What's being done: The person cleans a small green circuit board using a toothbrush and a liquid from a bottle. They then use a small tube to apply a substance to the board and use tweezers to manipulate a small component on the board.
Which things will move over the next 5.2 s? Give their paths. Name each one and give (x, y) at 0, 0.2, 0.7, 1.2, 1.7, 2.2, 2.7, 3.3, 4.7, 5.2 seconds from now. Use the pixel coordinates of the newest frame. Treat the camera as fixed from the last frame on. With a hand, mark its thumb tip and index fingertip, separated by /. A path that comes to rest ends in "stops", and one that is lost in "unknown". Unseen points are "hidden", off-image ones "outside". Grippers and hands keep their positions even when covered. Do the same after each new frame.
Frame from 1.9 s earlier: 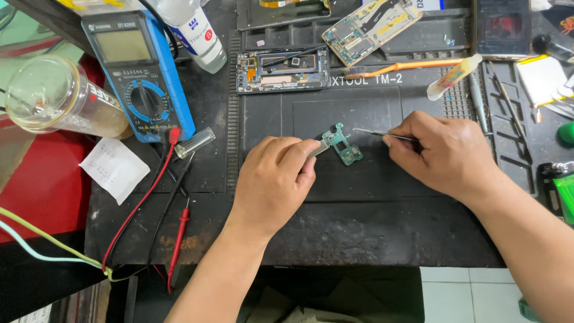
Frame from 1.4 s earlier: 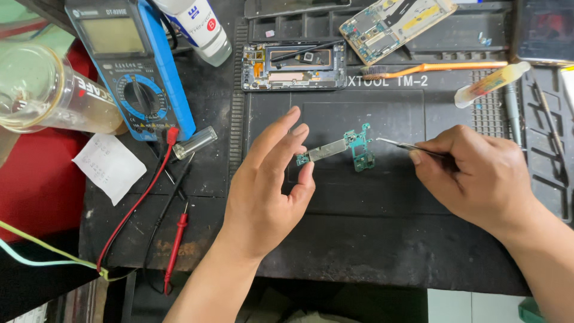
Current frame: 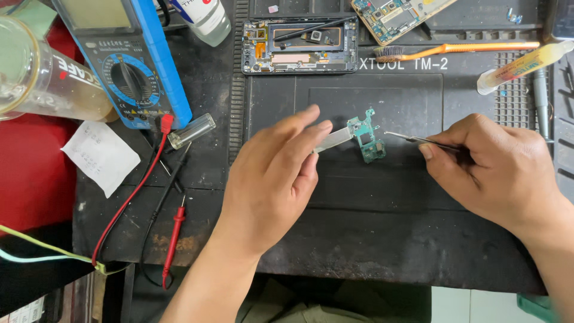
metal tweezers: (425, 142) (429, 151) (424, 147) (422, 145) (421, 143) (421, 139) (415, 136) (419, 135) (412, 141) (412, 148)
left hand: (308, 151)/(323, 127) (300, 159)/(325, 141) (303, 167)/(326, 146) (301, 166)/(325, 143) (301, 164)/(326, 143) (301, 167)/(329, 144) (302, 163)/(327, 143) (303, 158)/(327, 142) (311, 157)/(329, 151) (315, 157)/(328, 151)
right hand: (432, 150)/(445, 143) (436, 158)/(450, 149) (430, 147)/(448, 150) (429, 143)/(448, 150) (429, 144)/(451, 149) (425, 145)/(449, 144) (420, 142)/(445, 142) (426, 142)/(455, 141) (420, 149)/(443, 146) (416, 155)/(441, 151)

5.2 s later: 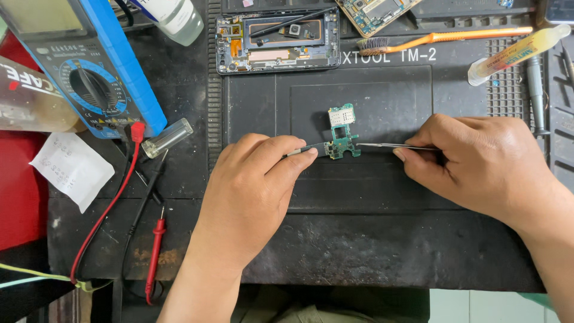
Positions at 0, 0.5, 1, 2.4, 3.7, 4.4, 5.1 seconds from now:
small green circuit board: (338, 144) (339, 145) (339, 146) (336, 146) (339, 145) (339, 145) (322, 150)
left hand: (298, 162)/(310, 155) (293, 161)/(313, 156) (290, 161)/(313, 155) (286, 162)/(297, 122) (287, 158)/(300, 123) (287, 159)/(300, 122) (255, 177)/(268, 112)
right hand: (406, 154)/(431, 149) (404, 158)/(426, 153) (404, 157)/(424, 152) (412, 153)/(425, 147) (416, 152)/(432, 150) (415, 153)/(430, 148) (417, 156)/(425, 139)

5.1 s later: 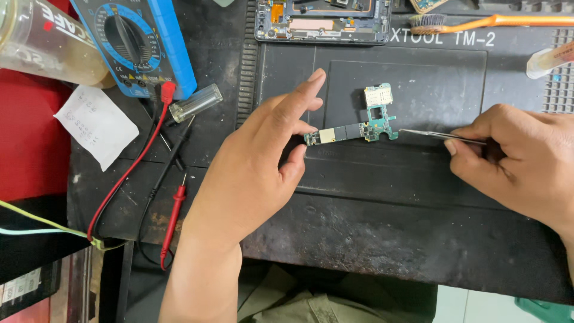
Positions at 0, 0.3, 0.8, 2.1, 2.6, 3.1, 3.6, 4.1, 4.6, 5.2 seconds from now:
small green circuit board: (368, 128) (364, 129) (348, 103) (365, 126) (372, 140) (376, 138) (359, 128) (368, 126) (384, 129) (388, 127)
metal tweezers: (445, 135) (447, 135) (447, 135) (454, 136) (463, 131) (467, 132) (467, 130) (468, 129) (460, 131) (446, 133)
left hand: (288, 151)/(317, 80) (294, 153)/(317, 82) (294, 127)/(305, 86) (353, 131)/(367, 58) (362, 152)/(367, 118) (364, 148)/(362, 131) (347, 142)/(366, 106) (353, 128)/(357, 124) (347, 137)/(373, 137) (353, 146)/(375, 133)
right hand: (454, 150)/(464, 133) (457, 149)/(469, 133) (456, 147)/(467, 133) (462, 149)/(475, 135) (472, 152)/(481, 129) (473, 145)/(487, 128) (473, 142)/(488, 130) (475, 141)/(492, 126) (470, 142)/(484, 134) (457, 143)/(474, 137)

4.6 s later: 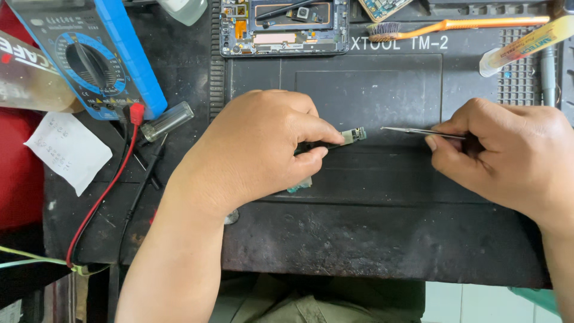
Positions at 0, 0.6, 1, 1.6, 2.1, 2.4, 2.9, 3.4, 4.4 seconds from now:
metal tweezers: (425, 133) (412, 135) stops
right hand: (435, 142)/(448, 134) (423, 144)/(438, 138) (420, 145)/(434, 137) (419, 143)/(432, 138) stops

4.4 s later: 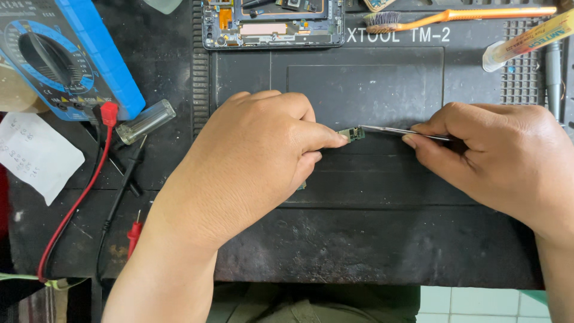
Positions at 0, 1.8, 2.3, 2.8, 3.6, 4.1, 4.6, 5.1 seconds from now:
small green circuit board: (351, 135) (305, 135) (305, 135) (305, 135) (317, 147) (332, 153) (342, 157) (332, 150)
metal tweezers: (405, 132) (427, 125) (438, 114) (422, 120) (416, 125) (415, 125) (420, 123) (421, 119)
left hand: (310, 152)/(341, 142) (419, 263)/(363, 225) unknown
right hand: (415, 143)/(428, 134) (426, 131)/(429, 145) (439, 122)/(434, 121) (429, 126)/(439, 123) (428, 133)/(439, 129) (426, 134)/(435, 130) (429, 128)/(439, 126) (430, 123)/(441, 125)

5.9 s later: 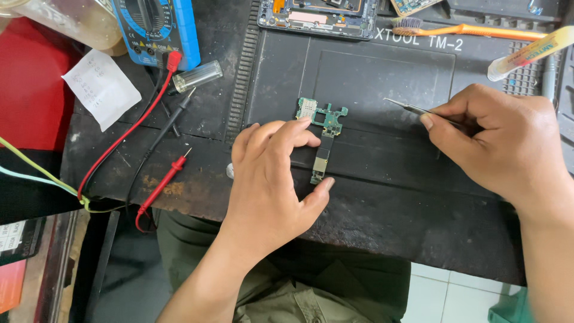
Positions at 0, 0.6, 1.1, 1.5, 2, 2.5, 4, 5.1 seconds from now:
small green circuit board: (329, 128) (342, 132) stops
metal tweezers: (424, 113) (413, 132) (407, 140) (407, 141) (407, 142) (407, 142) (411, 140) (403, 130)
left hand: (326, 178)/(306, 124) (326, 149)/(320, 107) (321, 144)/(320, 109) (321, 143)/(321, 107) (322, 144)/(322, 108) stops
right hand: (433, 119)/(443, 121) (423, 139)/(435, 134) (417, 144)/(426, 143) (416, 146)/(428, 144) (415, 146)/(425, 145) (414, 146)/(424, 144) (417, 142)/(428, 141) (409, 135)/(421, 131)

